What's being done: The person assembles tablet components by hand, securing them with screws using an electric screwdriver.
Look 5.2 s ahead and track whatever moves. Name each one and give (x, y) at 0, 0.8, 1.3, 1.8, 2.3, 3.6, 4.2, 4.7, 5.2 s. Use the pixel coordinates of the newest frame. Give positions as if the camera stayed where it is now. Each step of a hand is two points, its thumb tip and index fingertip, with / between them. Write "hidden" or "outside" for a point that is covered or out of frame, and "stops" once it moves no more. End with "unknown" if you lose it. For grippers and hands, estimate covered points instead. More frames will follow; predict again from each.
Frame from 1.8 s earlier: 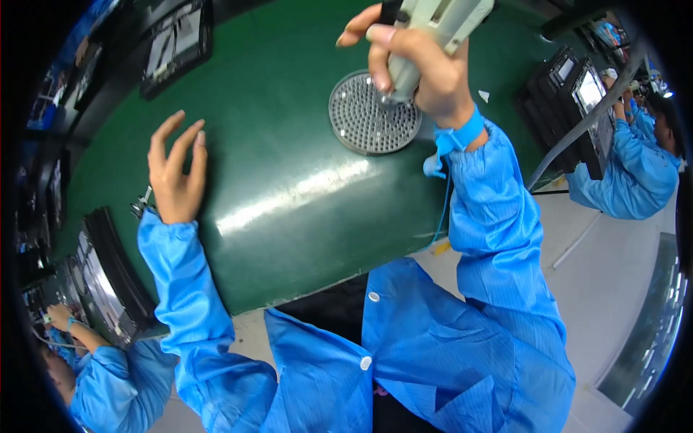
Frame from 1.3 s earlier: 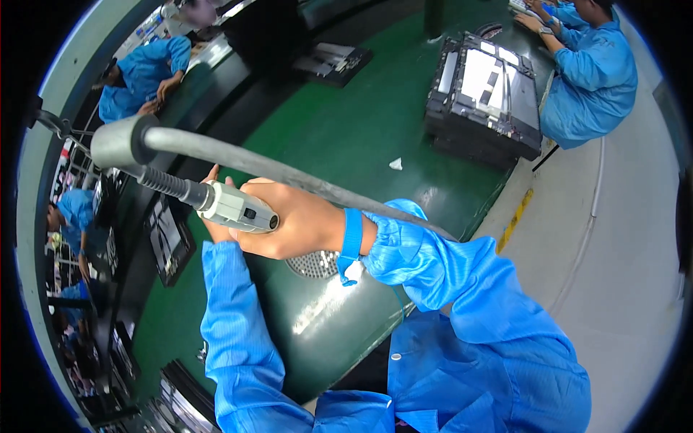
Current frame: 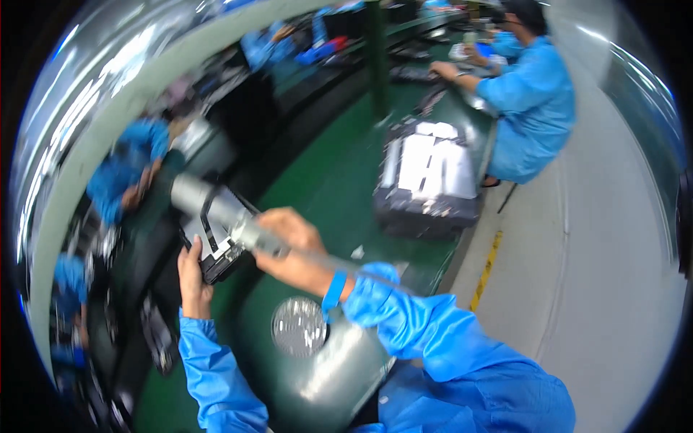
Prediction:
pale gray electric screwdriver: (254, 235) (240, 282) (239, 289) (229, 296) (216, 327) (216, 391) (223, 396) (224, 394) (214, 387)
black tablet assembly with silver panels: (220, 233) (262, 414) (271, 410) stops
small metal bracket: hidden hidden hidden outside (224, 368) (237, 374) hidden hidden hidden
left hand: (197, 241)/(203, 235) (268, 415)/(253, 410) outside/(229, 430) outside (218, 376)/(218, 368) (234, 382)/(233, 373) stops
right hand: (259, 257)/(258, 221) (232, 304)/(217, 293) (229, 310)/(216, 300) (225, 318)/(211, 311) (209, 342)/(193, 333) (177, 382)/(192, 388) (178, 384)/(189, 388) (176, 384)/(190, 390) (177, 384)/(185, 386)

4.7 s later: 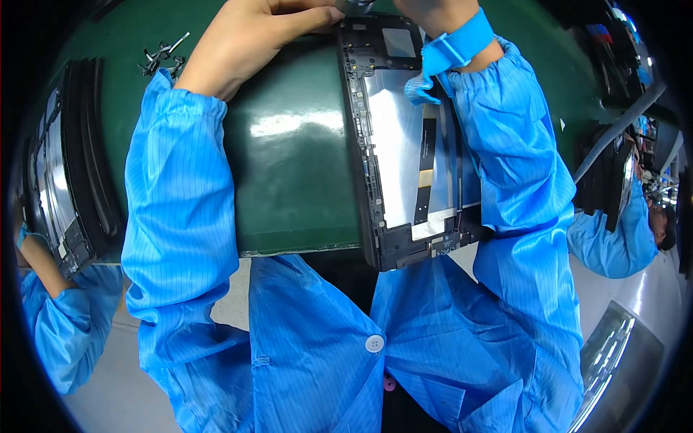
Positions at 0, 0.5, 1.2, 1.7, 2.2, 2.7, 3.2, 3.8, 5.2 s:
pale gray electric screwdriver: (357, 4) outside (594, 58) (580, 59) (571, 61) (565, 58) (575, 37) (565, 30) (583, 23)
black tablet assembly with silver panels: (415, 143) (415, 143) (414, 33) outside outside stops
black tablet assembly with silver panels: (54, 179) (54, 179) (54, 179) (54, 179) (54, 179) (54, 179) (54, 179) (44, 183) (469, 177)
left hand: (324, 15)/(328, 8) (320, 19)/(323, 14) (368, 124)/(354, 64) outside outside (267, 16)/(267, 6) unknown

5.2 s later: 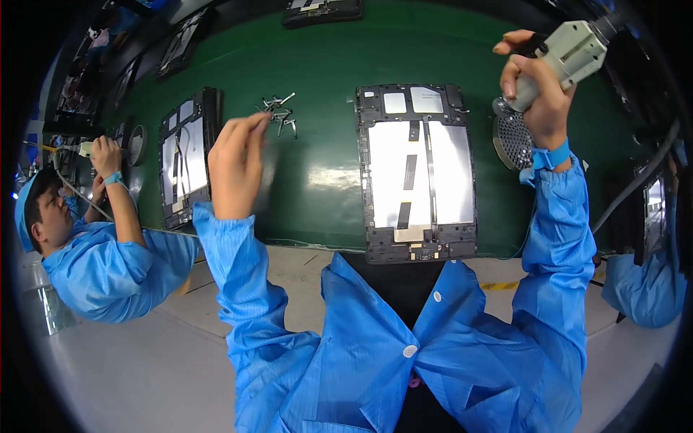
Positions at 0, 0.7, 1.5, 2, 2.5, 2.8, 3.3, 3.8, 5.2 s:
pale gray electric screwdriver: (563, 60) (491, 50) (495, 62) (459, 74) (463, 99) (464, 101) (453, 113) (455, 97) (653, 154)
black tablet assembly with silver panels: (417, 173) (417, 173) (417, 173) (417, 173) (417, 173) (417, 173) (417, 173) (417, 173) outside
small metal bracket: (267, 113) (402, 94) (423, 86) (429, 106) hidden hidden hidden hidden hidden
left hand: (264, 126)/(266, 113) (389, 88)/(388, 84) (411, 84)/(406, 79) (421, 107)/(421, 103) (424, 105)/(426, 96) (420, 100)/(423, 93) (416, 98)/(419, 91) (412, 105)/(412, 103) outside
right hand: (521, 57)/(507, 35) (467, 9)/outside (484, 8)/outside outside/(413, 15) (448, 6)/(423, 34) (452, 6)/(428, 32) (429, 11)/(418, 38) (417, 10)/(413, 47) (637, 134)/(630, 124)

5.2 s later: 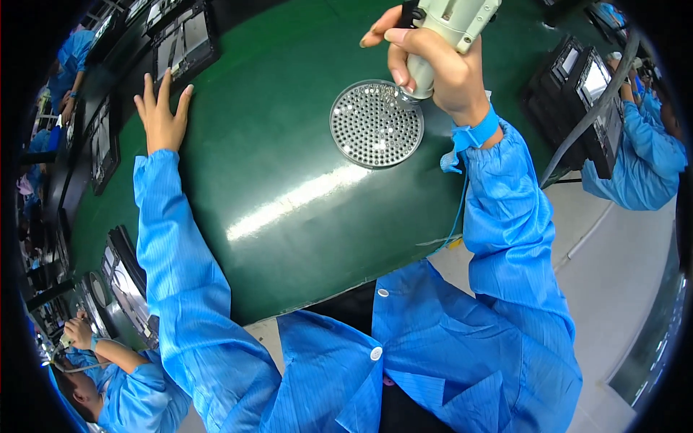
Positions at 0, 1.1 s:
pale gray electric screwdriver: (449, 27) (408, 67)
black tablet assembly with silver panels: (184, 45) (172, 76)
left hand: (184, 89)/(169, 74) (211, 154)/(208, 147)
right hand: (396, 30)/(380, 29) (364, 54)/(353, 67)

